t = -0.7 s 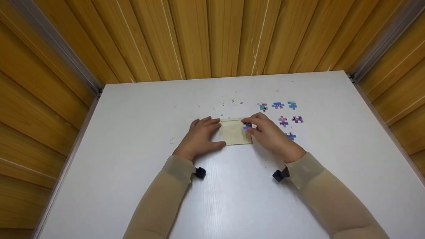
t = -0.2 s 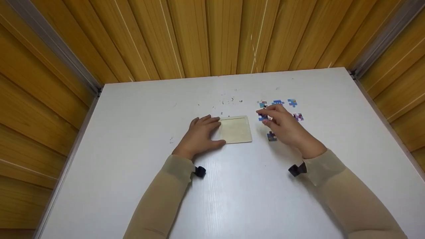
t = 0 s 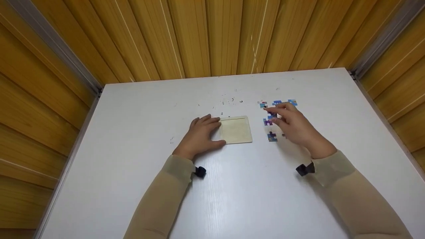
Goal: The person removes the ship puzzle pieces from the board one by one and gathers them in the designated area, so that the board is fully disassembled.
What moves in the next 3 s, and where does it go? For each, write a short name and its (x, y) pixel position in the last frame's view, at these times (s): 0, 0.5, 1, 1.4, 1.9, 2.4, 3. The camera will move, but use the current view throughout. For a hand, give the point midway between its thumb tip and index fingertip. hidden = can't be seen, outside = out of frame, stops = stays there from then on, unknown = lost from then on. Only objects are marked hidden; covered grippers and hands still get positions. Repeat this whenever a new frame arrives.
blue and purple puzzle piece: (272, 116) (288, 117) (298, 117) (299, 123) (302, 129) (306, 133) (306, 133)
right hand: (271, 116) (288, 118) (297, 119) (298, 124) (302, 131) (304, 136) (306, 136)

